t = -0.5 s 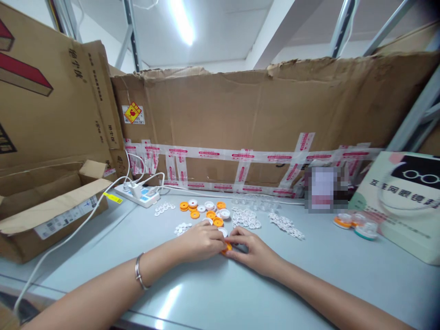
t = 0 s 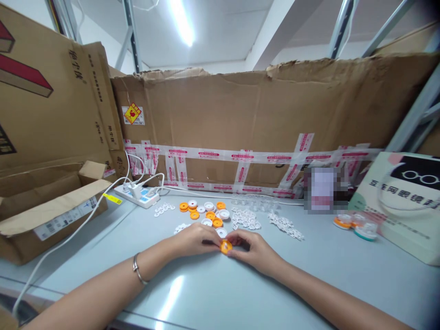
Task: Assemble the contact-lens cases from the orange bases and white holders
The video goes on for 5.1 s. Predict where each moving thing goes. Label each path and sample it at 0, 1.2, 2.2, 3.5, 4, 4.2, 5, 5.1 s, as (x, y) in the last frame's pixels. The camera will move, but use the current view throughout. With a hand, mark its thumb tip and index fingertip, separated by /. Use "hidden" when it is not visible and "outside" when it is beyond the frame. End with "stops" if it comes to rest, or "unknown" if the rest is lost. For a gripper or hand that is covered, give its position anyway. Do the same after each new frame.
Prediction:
small white gear: hidden hidden hidden (184, 219) (217, 246) (218, 246) stops
left hand: (221, 250)/(225, 250) (220, 251)/(229, 253) (210, 226)/(214, 229) (181, 224)/(186, 226) (216, 245)/(221, 246) (217, 245)/(222, 246) (211, 250)/(221, 256) (212, 251)/(218, 258)
right hand: (227, 254)/(224, 243) (226, 253)/(224, 250) (228, 253)/(227, 249) (229, 254)/(222, 241) (229, 254)/(218, 246) (227, 255)/(218, 246) (225, 254)/(219, 251) (225, 254)/(219, 250)

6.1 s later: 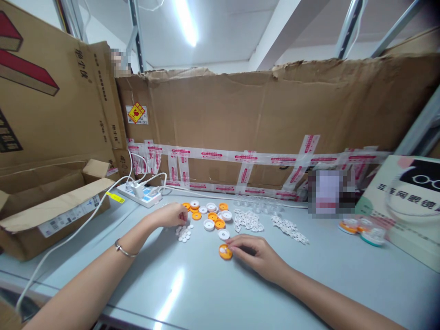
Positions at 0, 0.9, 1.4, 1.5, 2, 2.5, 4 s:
small white gear: (186, 223) (229, 244) (226, 249) (226, 249) (226, 250) (226, 251) (229, 253)
left hand: (183, 223)/(187, 225) (234, 246)/(233, 250) (226, 261)/(227, 247) (226, 261)/(226, 249) (227, 262)/(226, 250) (227, 262)/(226, 250) (228, 256)/(226, 251)
right hand: (232, 248)/(226, 253) (241, 258)/(227, 251) (233, 253)/(227, 254) (233, 254)/(226, 255) (230, 255)/(225, 256) (230, 254)/(225, 256) (230, 263)/(224, 250)

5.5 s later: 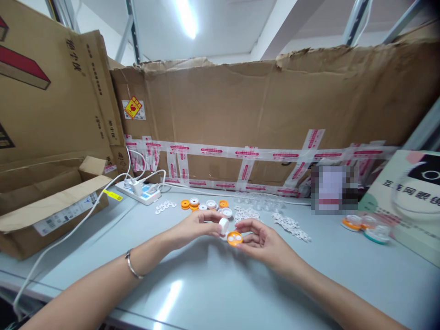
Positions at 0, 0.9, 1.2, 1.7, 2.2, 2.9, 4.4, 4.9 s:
orange round base: (234, 238) (236, 238) (236, 240) (236, 240) (236, 238) (232, 235) (234, 235) (230, 253)
white round housing cup: (223, 225) (225, 232) (227, 235) (230, 237) (232, 237) (230, 234) (230, 234) (229, 249)
left hand: (224, 230)/(229, 223) (229, 232)/(231, 234) (231, 236)/(232, 234) (232, 238)/(231, 234) (234, 241)/(231, 238) (234, 242)/(236, 234) (232, 244)/(236, 229) (229, 259)/(237, 251)
right hand: (235, 245)/(236, 231) (237, 246)/(239, 233) (237, 247)/(237, 234) (234, 247)/(236, 236) (234, 245)/(236, 234) (234, 240)/(238, 227) (239, 232)/(232, 234) (256, 214)/(258, 224)

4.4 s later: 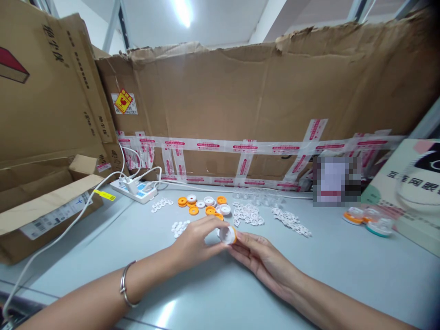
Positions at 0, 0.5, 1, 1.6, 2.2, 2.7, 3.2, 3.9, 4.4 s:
orange round base: (230, 236) (227, 254) (229, 256) stops
white round housing cup: (226, 235) (226, 249) (228, 252) stops
white lens holder frame: hidden hidden (283, 220) (276, 211) (230, 237) (218, 219) (219, 222) (223, 223) (228, 230)
small white lens basket lid: hidden hidden hidden hidden hidden hidden (254, 223) (240, 225) (236, 231)
left hand: (229, 245)/(232, 229) (225, 261)/(234, 251) (231, 267)/(238, 245) (226, 241)/(232, 230) (233, 234)/(233, 242) (222, 223)/(219, 230) (223, 225)/(220, 231) (225, 229)/(224, 232) (232, 236)/(228, 236)
right hand: (236, 233)/(228, 234) (254, 212)/(256, 222) (282, 224)/(286, 223) (274, 211)/(277, 214) (240, 254)/(225, 251) (256, 215)/(255, 218) (255, 224)/(254, 228) (243, 224)/(241, 220) (234, 236)/(232, 227)

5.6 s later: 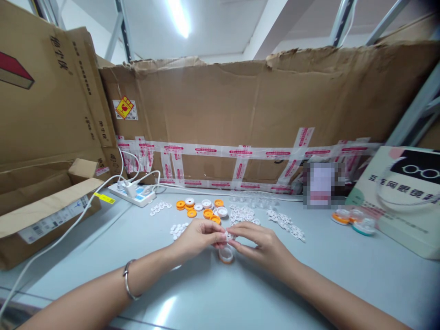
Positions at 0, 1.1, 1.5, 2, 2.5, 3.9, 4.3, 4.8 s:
orange round base: (226, 257) (226, 257) (226, 257) (226, 257) (226, 257) (228, 240) (229, 236) (231, 238)
white round housing cup: (226, 253) (226, 253) (226, 253) (226, 253) (226, 253) (225, 235) (218, 219) (216, 231)
white lens holder frame: (227, 237) (228, 238) (229, 239) (231, 243) (244, 224) (248, 227) stops
small white lens basket lid: (230, 237) (231, 238) (232, 239) (233, 242) (246, 224) (250, 227) stops
left hand: (230, 237)/(228, 240) (231, 238)/(228, 241) (232, 241)/(229, 241) (228, 245)/(229, 248) (225, 235)/(228, 235) (228, 248)/(233, 230) (221, 226)/(225, 212) (216, 242)/(226, 228)
right hand: (232, 243)/(222, 235) (234, 244)/(223, 240) (232, 242)/(230, 242) (233, 246)/(232, 245) (242, 228)/(241, 225) (232, 237)/(221, 231) (235, 236)/(223, 227) (235, 235)/(224, 229)

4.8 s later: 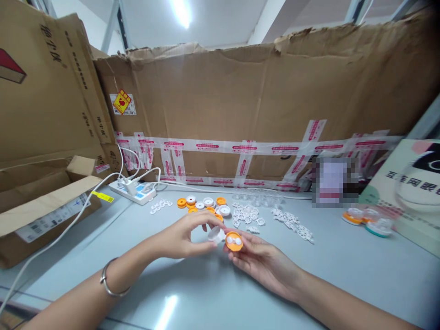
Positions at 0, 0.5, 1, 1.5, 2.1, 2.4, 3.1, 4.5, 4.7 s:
orange round base: (234, 242) (233, 235) (233, 238) (234, 233) (232, 239) (233, 238) (234, 232) (231, 239) (232, 239)
white round housing cup: (217, 235) (220, 228) (223, 229) (210, 263) (211, 266) (211, 266) (215, 254) (225, 235) (226, 236)
small white gear: (230, 240) (230, 234) (230, 236) (231, 233) (230, 237) (231, 236) (232, 230) hidden hidden
small white gear: (238, 242) (236, 237) (236, 239) (238, 233) (236, 237) (237, 237) (238, 231) (234, 238) (235, 239)
left hand: (217, 247)/(228, 231) (220, 238)/(225, 222) (224, 235)/(227, 224) (209, 277)/(218, 266) (226, 249)/(233, 242) (226, 250)/(234, 244) (214, 266)/(223, 254) (225, 243)/(230, 230) (226, 242)/(231, 230)
right hand: (238, 239)/(226, 232) (239, 239)/(231, 224) (238, 242)/(231, 228) (240, 233)/(231, 225) (238, 240)/(228, 226) (238, 237)/(228, 226) (240, 232)/(233, 223) (236, 238)/(229, 232) (236, 238)/(227, 232)

